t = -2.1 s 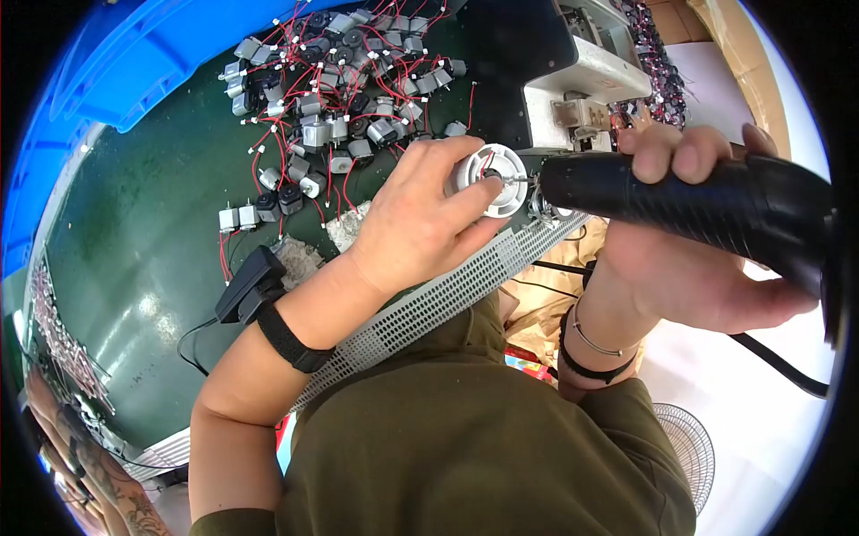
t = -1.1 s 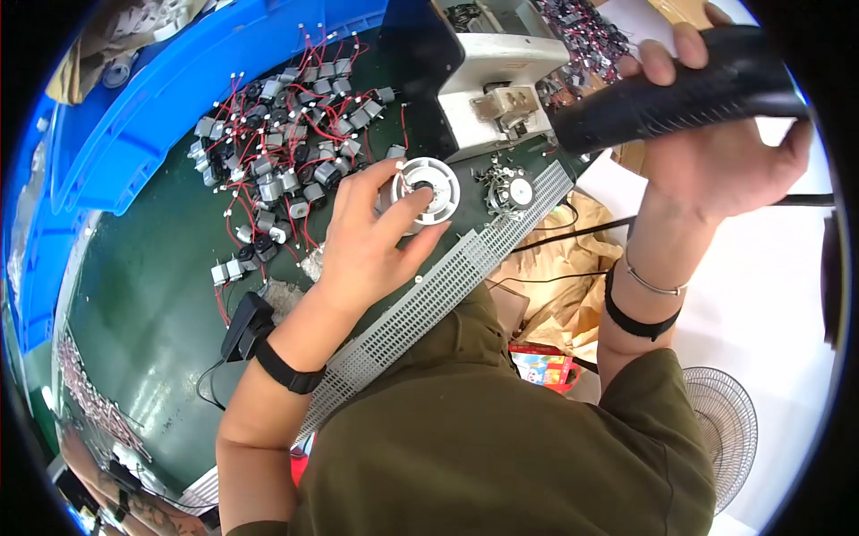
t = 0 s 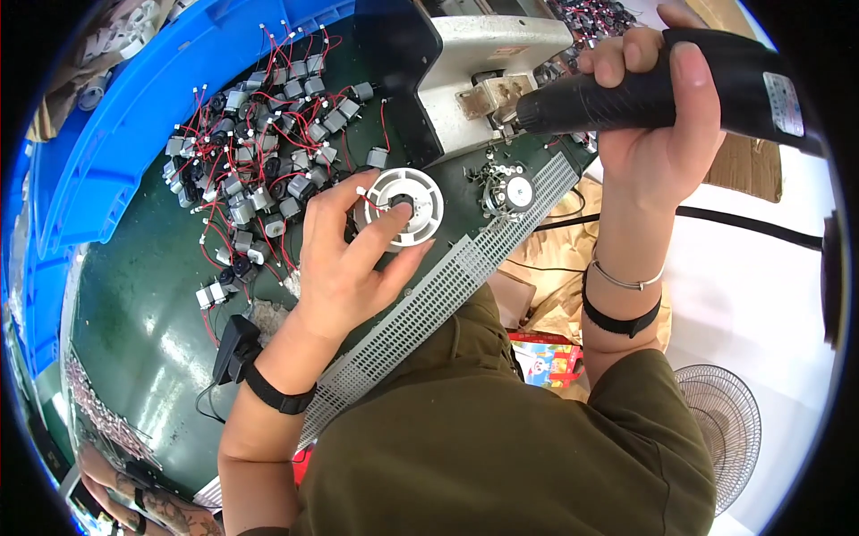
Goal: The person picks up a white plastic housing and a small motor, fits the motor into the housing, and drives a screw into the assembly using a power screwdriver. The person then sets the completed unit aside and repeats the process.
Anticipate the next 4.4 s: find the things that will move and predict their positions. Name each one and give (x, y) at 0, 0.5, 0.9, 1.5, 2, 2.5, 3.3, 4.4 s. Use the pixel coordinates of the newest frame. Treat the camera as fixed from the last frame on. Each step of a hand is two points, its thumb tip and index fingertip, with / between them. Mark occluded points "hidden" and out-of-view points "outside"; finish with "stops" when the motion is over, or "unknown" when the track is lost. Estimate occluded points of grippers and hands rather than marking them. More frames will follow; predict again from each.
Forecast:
black power screwdriver: (658, 91) (642, 145) (574, 145) (537, 151) (614, 123) (596, 58) outside outside
white round housing with motor: (404, 206) (408, 202) (411, 201) (410, 202) (409, 203) (107, 323) (90, 395) (90, 395)
small gray motor with red wire: hidden hidden hidden hidden hidden hidden (215, 257) (306, 202)
left hand: (412, 240)/(405, 207) (418, 238)/(409, 206) (420, 235)/(409, 203) (420, 238)/(410, 205) (425, 237)/(412, 206) (113, 331)/(83, 323) (204, 251)/(209, 247) (124, 113)/(132, 81)

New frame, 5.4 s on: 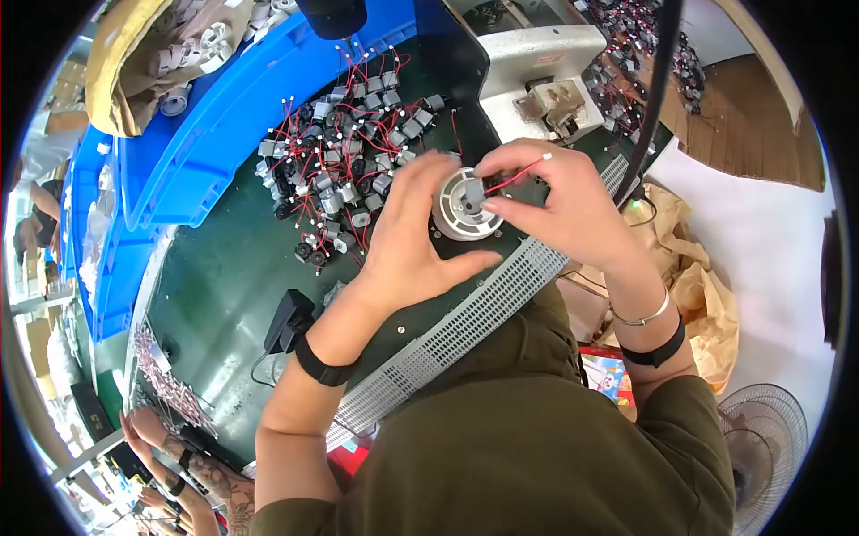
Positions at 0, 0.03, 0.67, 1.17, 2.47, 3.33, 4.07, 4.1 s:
black power screwdriver: (331, 13) (331, 13) outside (662, 53) (655, 83) (627, 95) (625, 101) (628, 103)
white round plastic housing: (466, 205) (464, 205) (470, 206) (465, 197) hidden (478, 197) stops
left hand: (480, 234)/(456, 167) (481, 233)/(455, 163) (478, 254)/(450, 178) (463, 232)/(468, 198) unknown

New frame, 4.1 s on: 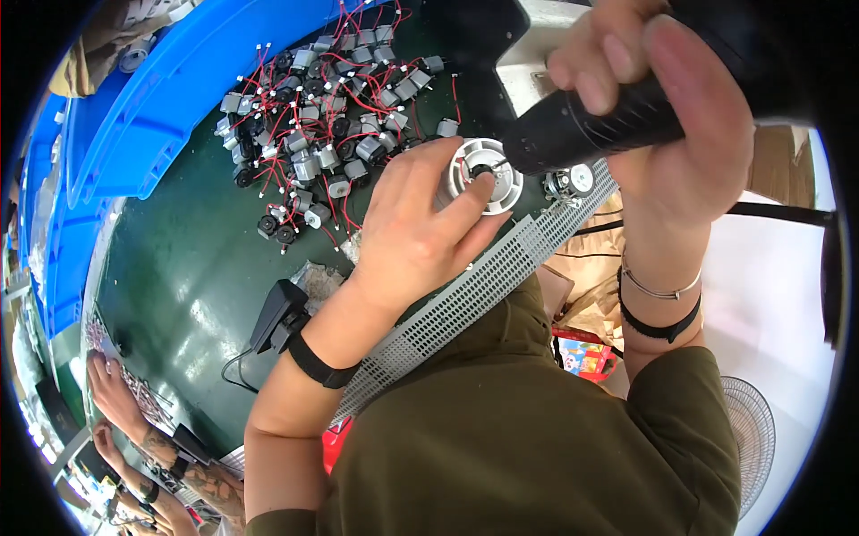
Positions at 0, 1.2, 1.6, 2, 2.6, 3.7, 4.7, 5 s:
black power screwdriver: (651, 102) outside outside outside outside outside (678, 73) (666, 76)
white round plastic housing: (485, 177) (130, 321) stops
white round plastic housing: hidden hidden hidden outside (185, 82) (469, 176) (461, 178) (461, 183)
small gray motor with red wire: hidden (292, 216) (300, 215) (356, 217) (466, 174) (473, 175) (458, 176) (458, 181)
left hand: (485, 214)/(485, 177) (286, 238)/(275, 200) (302, 205)/(268, 180) (177, 24)/outside (221, 120)/(194, 29) (489, 219)/(455, 146) (458, 211)/(462, 173) (458, 218)/(464, 178)
right hand: (607, 13)/outside outside (304, 222)/(298, 173) (356, 250)/(336, 207) (466, 196)/(463, 146) (493, 197)/(482, 163) unknown

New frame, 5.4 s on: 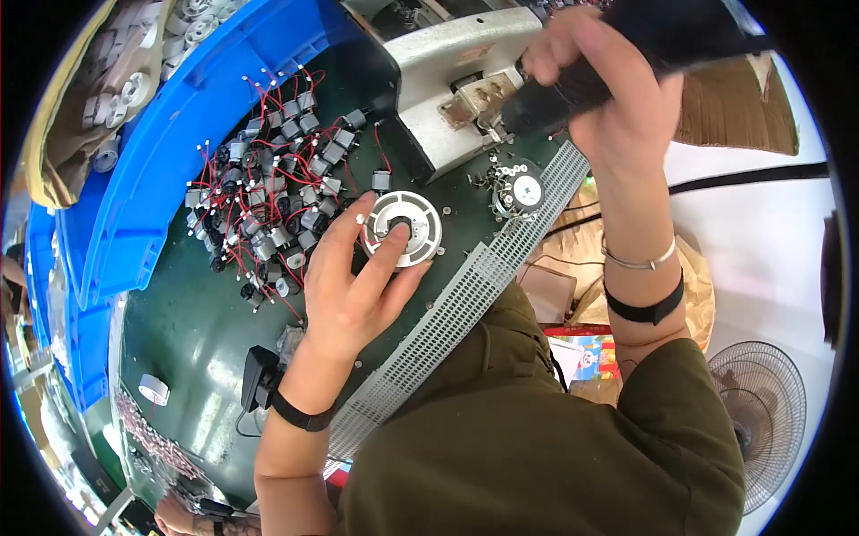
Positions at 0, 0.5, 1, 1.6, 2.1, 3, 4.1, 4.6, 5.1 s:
black power screwdriver: (617, 60) (576, 92) (554, 85) (539, 98) (528, 120) (499, 107) outside stops
white round plastic housing: (401, 229) (413, 221) (412, 220) (412, 221) (417, 219) (384, 238) (157, 397) stops
white round plastic housing: hidden hidden hidden hidden hidden hidden hidden (118, 89) (128, 112)
small gray motor with red wire: (400, 228) (413, 216) (415, 214) (414, 215) (419, 214) (397, 222) hidden hidden hidden
small gray motor with red wire: hidden hidden hidden hidden hidden hidden (211, 260) (301, 253) (354, 256)
left hand: (415, 262)/(401, 227) (433, 253)/(414, 223) (435, 252)/(415, 221) (434, 251)/(416, 222) (433, 251)/(416, 219) (417, 256)/(392, 226) (200, 272)/(207, 254) (116, 85)/(121, 72) (130, 134)/(133, 98)
right hand: (616, 61)/outside (601, 35)/outside (547, 32)/(477, 6) (537, 39)/(483, 31) (552, 45)/(506, 51) (603, 27)/(537, 64) (280, 283)/(248, 221) (316, 289)/(275, 237) (369, 275)/(349, 238)

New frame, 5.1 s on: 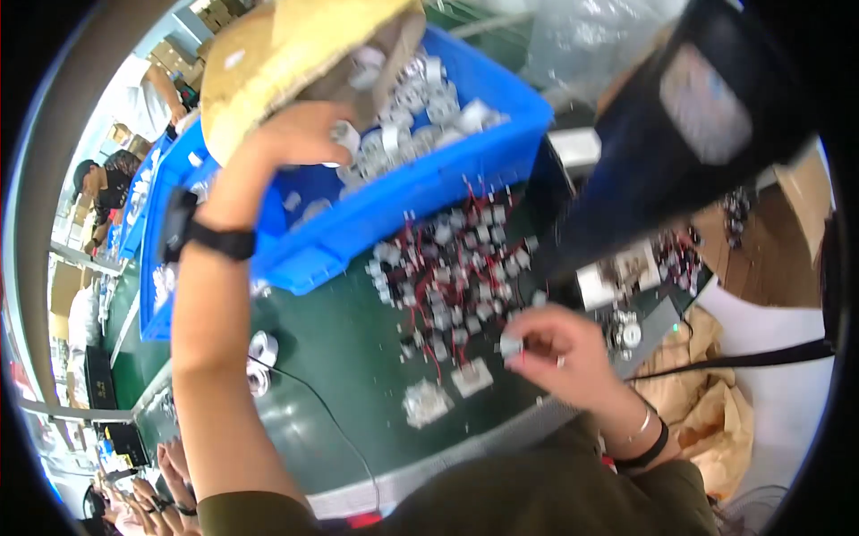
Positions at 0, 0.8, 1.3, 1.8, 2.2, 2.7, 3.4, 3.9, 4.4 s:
black power screwdriver: (664, 147) (664, 147) (664, 147) (664, 147) (664, 147) (618, 153) (703, 227) (727, 259) (678, 264)
white round plastic housing: (341, 141) (549, 332) (549, 335) (549, 330) (551, 331) (548, 331) (544, 334) (548, 333) (553, 332)
small gray motor with red wire: (511, 344) (559, 324) (576, 318) (557, 329) (551, 331) (549, 329) (542, 333) (547, 331) (551, 330)
left hand: (339, 161)/(345, 129) (550, 360)/(545, 313) (543, 369)/(548, 301) (556, 360)/(543, 303) (539, 373)/(510, 319) (546, 359)/(553, 328) (537, 360)/(545, 332) (544, 356)/(548, 332) (549, 357)/(552, 334)
right hand: (516, 360)/(514, 331) (571, 336)/(567, 311) (584, 336)/(584, 302) (561, 341)/(566, 318) (577, 259)/(599, 189) (643, 92)/(629, 51) (697, 218)/(707, 168) (744, 261)/(730, 231) (652, 281)/(656, 177)

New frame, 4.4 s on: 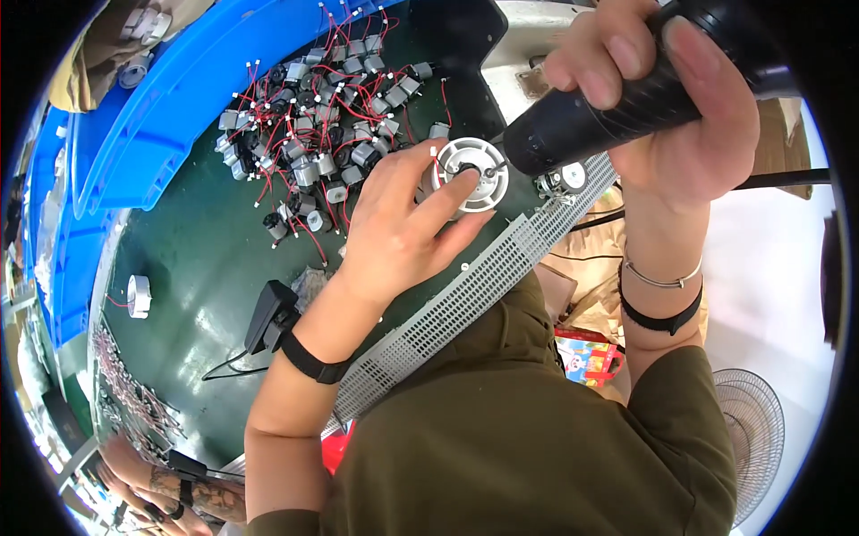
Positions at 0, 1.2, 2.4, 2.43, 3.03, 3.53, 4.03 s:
black power screwdriver: (638, 91) (626, 105) (608, 111) (609, 109) (639, 13) outside hidden
white round plastic housing: (471, 174) (471, 174) (474, 173) (473, 172) (205, 216) (157, 277) (157, 277)
small gray motor with red wire: (468, 173) (466, 174) (469, 174) (467, 173) (183, 248) (147, 271) (119, 293)
small gray motor with red wire: hidden hidden hidden hidden hidden (319, 166) (334, 157)
left hand: (472, 215)/(470, 179) (478, 215)/(473, 176) (480, 212)/(475, 176) (481, 211)/(476, 175) (239, 224)/(184, 190) (330, 181)/(307, 156) (333, 168)/(339, 137)
right hand: (659, 16)/outside (665, 31)/outside (609, 44)/(593, 6) (611, 49)/(589, 21) outside outside (356, 207)/(347, 131)

